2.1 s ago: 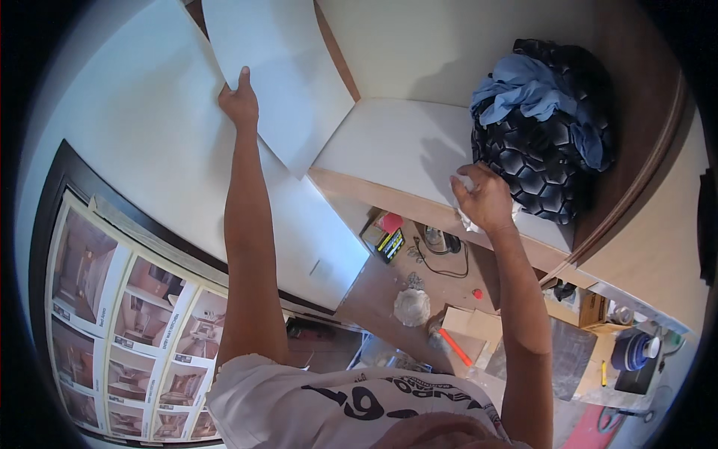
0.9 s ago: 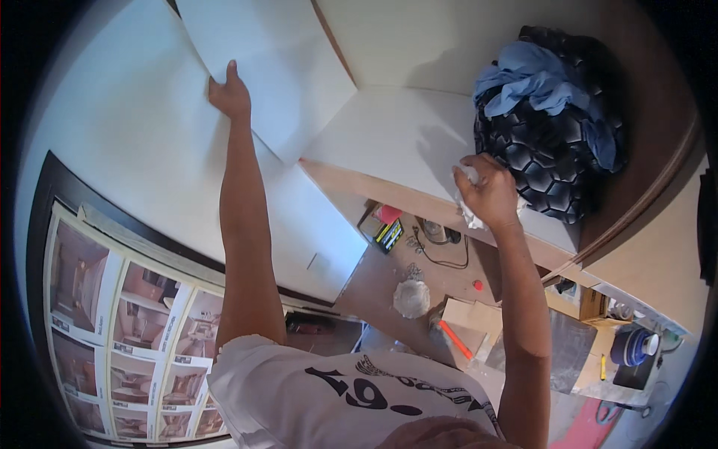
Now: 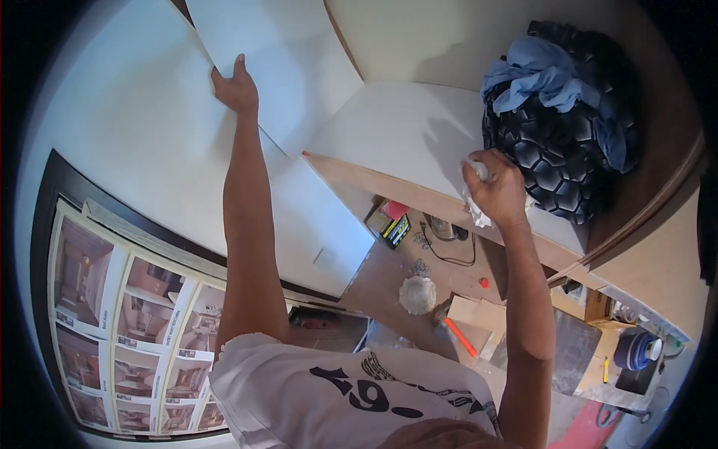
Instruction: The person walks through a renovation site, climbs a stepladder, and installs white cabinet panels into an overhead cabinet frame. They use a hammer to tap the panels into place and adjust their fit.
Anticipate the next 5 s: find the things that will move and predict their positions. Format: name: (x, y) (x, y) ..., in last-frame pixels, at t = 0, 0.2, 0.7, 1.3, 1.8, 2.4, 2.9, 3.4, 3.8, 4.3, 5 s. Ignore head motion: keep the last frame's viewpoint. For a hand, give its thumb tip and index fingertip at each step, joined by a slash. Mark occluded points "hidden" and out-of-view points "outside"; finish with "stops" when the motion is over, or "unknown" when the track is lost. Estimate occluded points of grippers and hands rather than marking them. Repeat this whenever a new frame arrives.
white laminate panel with dark back: (275, 58) (270, 54) (265, 57) (200, 113) (133, 214) (197, 269) (210, 261) (221, 262) (217, 256) (184, 224) (226, 230)
white rag: (477, 205) (474, 206) (475, 205) (477, 201) (477, 197) (476, 197) (476, 197) (476, 197) (475, 196) (482, 192) (472, 186)
left hand: (241, 55)/(222, 62) (234, 60)/(217, 67) (231, 57)/(219, 67) (162, 139)/(154, 145) (141, 300)/(133, 298) (195, 348)/(190, 342) (209, 336)/(206, 329) (212, 334)/(211, 327) (212, 331)/(212, 325) (163, 296)/(164, 290) (201, 311)/(203, 310)
right hand: (467, 166)/(475, 159) (465, 167)/(473, 160) (466, 165)/(473, 158) (469, 159)/(476, 152) (469, 158)/(478, 150) (469, 156)/(477, 148) (470, 155)/(478, 146) (470, 154)/(476, 146) (472, 153)/(476, 146) (466, 155)/(469, 153) (469, 147)/(479, 140)

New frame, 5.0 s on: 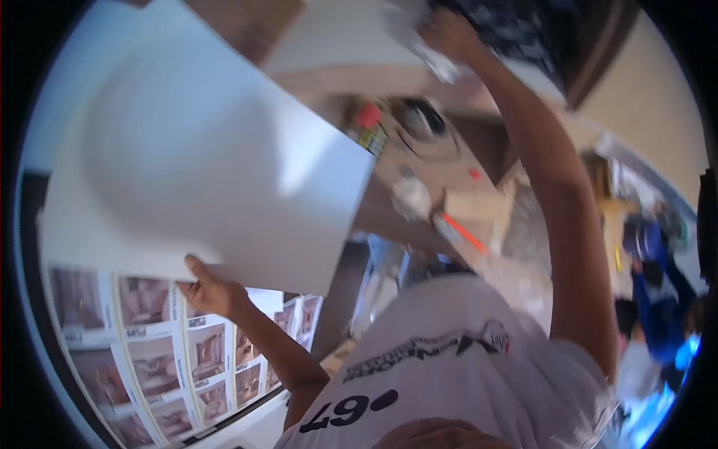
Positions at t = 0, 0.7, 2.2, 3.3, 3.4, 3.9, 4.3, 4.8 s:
white laminate panel with dark back: (196, 163) (400, 237) (484, 162) (504, 145) (483, 144) (489, 151) stops
white rag: (438, 62) (400, 45) stops
left hand: (189, 255)/(192, 256) (328, 282)/(321, 274) (379, 279)/(378, 277) (384, 299)/(382, 294) (378, 312)/(375, 308) (382, 302)/(380, 297) (395, 278)/(393, 274) (389, 301)/(387, 297)
right hand: (425, 27)/(434, 22) (492, 125)/(476, 121) (519, 128)/(518, 127) (543, 131)/(543, 124) (512, 119)/(511, 108) (493, 174)/(497, 165) (512, 244)/(516, 241) (515, 265)/(510, 271)

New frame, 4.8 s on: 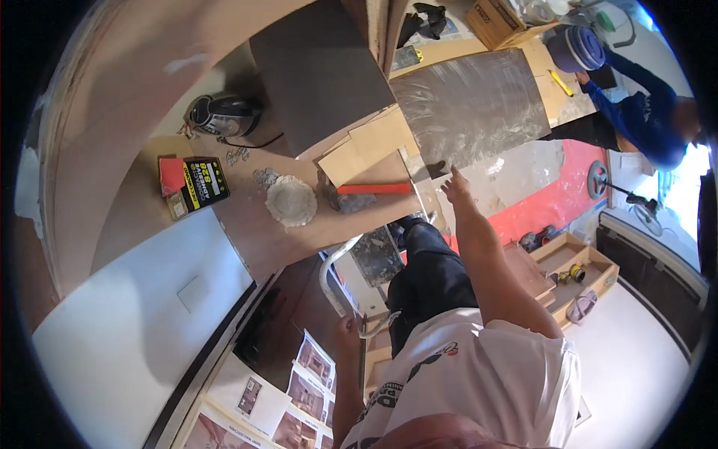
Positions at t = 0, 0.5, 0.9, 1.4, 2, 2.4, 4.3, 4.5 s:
white laminate panel with glue-smeared back: (471, 109) (523, 138) (530, 190) (430, 214) (281, 307) (240, 298) outside outside
left hand: (357, 320)/(352, 315) (383, 293)/(379, 280) (579, 317)/(563, 207) (452, 252)/(448, 227) (203, 424)/(181, 393) (215, 405)/(197, 383) outside outside
right hand: (452, 165)/(451, 172) (557, 180)/(554, 167) (482, 316)/(525, 275) (433, 354)/(420, 321) (427, 250)/(410, 238) (388, 252)/(369, 240) unknown

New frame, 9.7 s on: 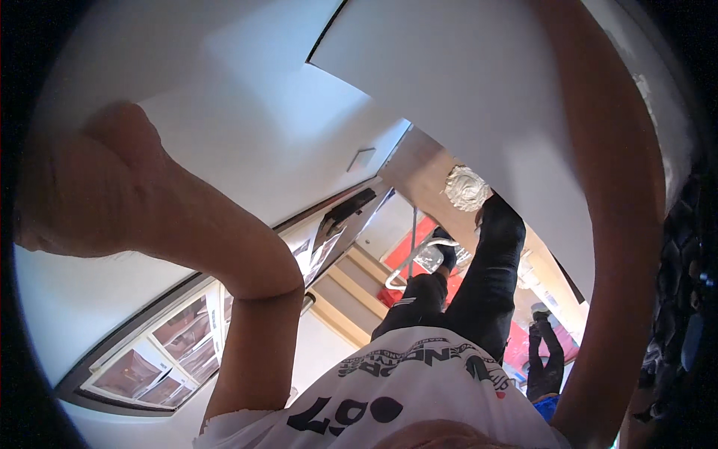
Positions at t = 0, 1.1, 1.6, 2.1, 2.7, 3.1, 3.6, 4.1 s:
white laminate panel with glue-smeared back: (168, 67) outside outside outside outside outside outside outside

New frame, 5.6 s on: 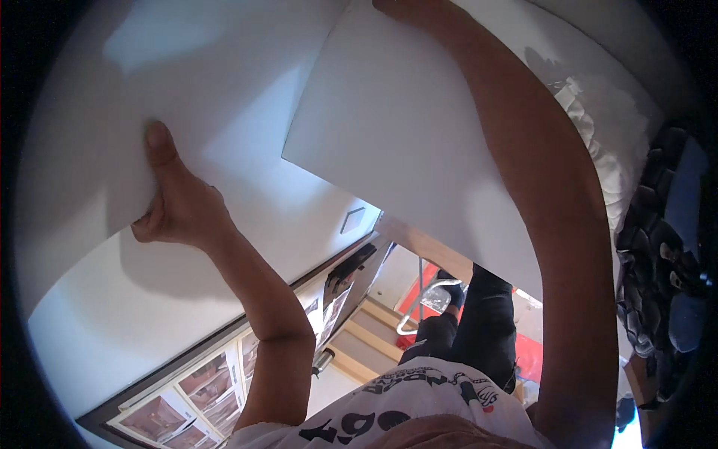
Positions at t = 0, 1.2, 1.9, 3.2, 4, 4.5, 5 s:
white laminate panel with glue-smeared back: (168, 101) (144, 130) (148, 114) (141, 108) (125, 67) (75, 55) hidden
left hand: (153, 122)/(147, 135) (166, 120)/(144, 134) (165, 126)/(158, 138) (169, 131)/(173, 135) (164, 143)/(161, 150) (70, 173)/(68, 195) unknown

